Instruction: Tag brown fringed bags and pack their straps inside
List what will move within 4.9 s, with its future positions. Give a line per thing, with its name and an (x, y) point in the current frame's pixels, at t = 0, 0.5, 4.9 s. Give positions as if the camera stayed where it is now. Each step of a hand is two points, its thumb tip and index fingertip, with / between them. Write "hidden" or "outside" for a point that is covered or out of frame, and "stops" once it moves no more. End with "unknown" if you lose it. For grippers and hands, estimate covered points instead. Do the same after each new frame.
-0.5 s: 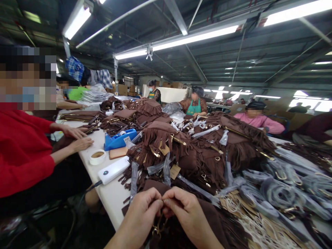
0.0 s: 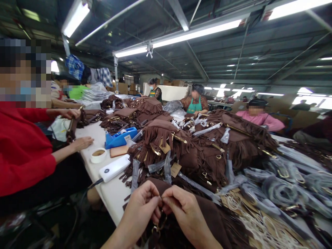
brown fringed bag with gold zipper: (191, 220) (191, 217) (184, 203)
left hand: (163, 199)/(158, 201) (162, 200)/(156, 201) (169, 211)/(178, 182)
right hand: (165, 198)/(165, 208) (166, 200)/(166, 211) (195, 197)/(192, 190)

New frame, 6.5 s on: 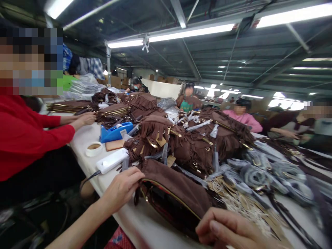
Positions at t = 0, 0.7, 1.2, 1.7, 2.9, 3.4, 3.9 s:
brown fringed bag with gold zipper: (175, 194) (168, 190) (175, 195) (168, 192) hidden (174, 193) (175, 192)
left hand: (134, 181)/(144, 182) (177, 236)/(194, 225) (226, 248)/(214, 246) outside/(220, 248) unknown
right hand: (211, 214)/(205, 229) outside unknown

